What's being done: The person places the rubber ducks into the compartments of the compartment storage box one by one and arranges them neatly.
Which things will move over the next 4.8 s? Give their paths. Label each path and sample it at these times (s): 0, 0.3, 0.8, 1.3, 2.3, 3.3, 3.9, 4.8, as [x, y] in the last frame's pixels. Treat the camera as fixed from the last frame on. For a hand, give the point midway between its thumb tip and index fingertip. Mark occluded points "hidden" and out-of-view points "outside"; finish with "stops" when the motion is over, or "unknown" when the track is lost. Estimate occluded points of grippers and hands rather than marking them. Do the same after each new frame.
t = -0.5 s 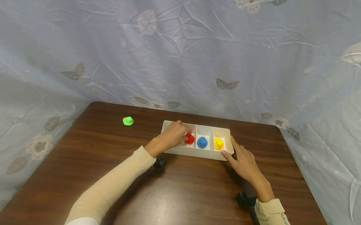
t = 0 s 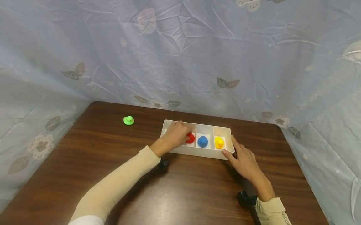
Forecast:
green rubber duck: [129, 121] [129, 121] [129, 121] [129, 121] [129, 121] [129, 120] [131, 120] [137, 117]
left hand: [189, 137] [188, 137] [183, 128] [166, 121] [136, 118] [130, 120] [130, 119] [137, 117]

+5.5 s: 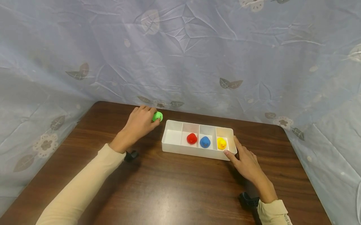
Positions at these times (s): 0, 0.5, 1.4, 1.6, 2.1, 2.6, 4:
green rubber duck: [157, 117] [165, 122] [172, 130] [173, 131] [172, 137] stops
left hand: [157, 117] [166, 123] [172, 132] [172, 133] [175, 130] [171, 134] [173, 137]

